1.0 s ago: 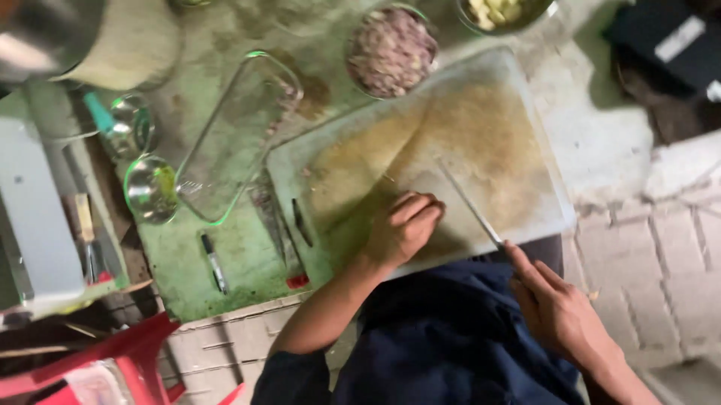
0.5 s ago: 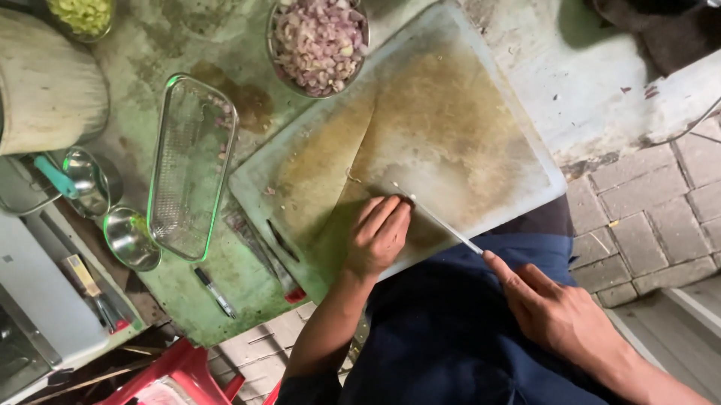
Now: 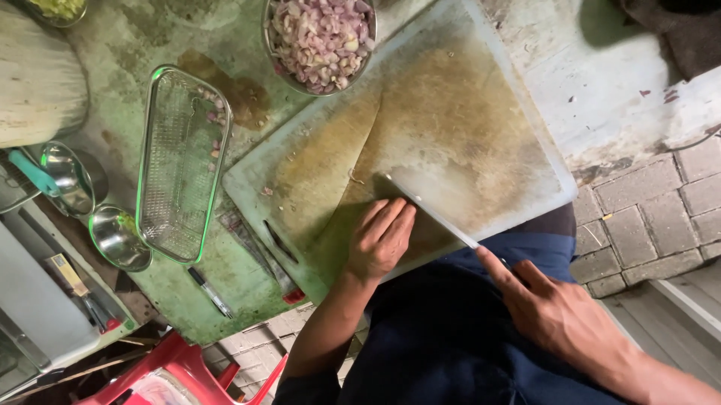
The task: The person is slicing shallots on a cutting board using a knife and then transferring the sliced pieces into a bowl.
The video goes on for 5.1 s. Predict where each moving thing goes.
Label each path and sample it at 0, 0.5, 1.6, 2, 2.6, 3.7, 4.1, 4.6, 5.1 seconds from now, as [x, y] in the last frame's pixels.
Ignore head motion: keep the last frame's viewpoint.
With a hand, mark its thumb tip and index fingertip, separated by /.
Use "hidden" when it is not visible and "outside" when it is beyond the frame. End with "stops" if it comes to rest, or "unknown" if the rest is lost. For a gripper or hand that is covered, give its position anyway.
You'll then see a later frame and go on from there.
kitchen knife with black handle: [460, 234] [488, 251] [494, 252] [483, 251] [498, 254] [456, 226] [499, 252] [483, 246] [466, 235]
right hand: [518, 300]/[484, 253] [544, 321]/[517, 272] [545, 320]/[521, 270] [533, 307]/[508, 266] [553, 313]/[522, 270] [503, 288]/[479, 239] [555, 312]/[527, 273] [538, 301]/[508, 261] [518, 291]/[488, 245]

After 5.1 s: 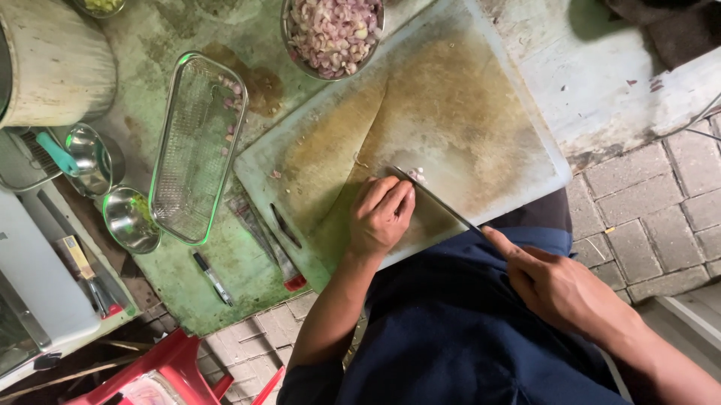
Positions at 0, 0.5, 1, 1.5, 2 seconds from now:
kitchen knife with black handle: [464, 220] [481, 221] [506, 237] [516, 224] [457, 222]
left hand: [409, 182]/[410, 185] [402, 183]/[402, 178] [455, 229]/[453, 189] [394, 186]/[391, 166] [412, 179]/[420, 168]
right hand: [515, 274]/[486, 230] [530, 281]/[505, 240] [539, 280]/[516, 257] [556, 266]/[541, 240] [490, 254]/[471, 230]

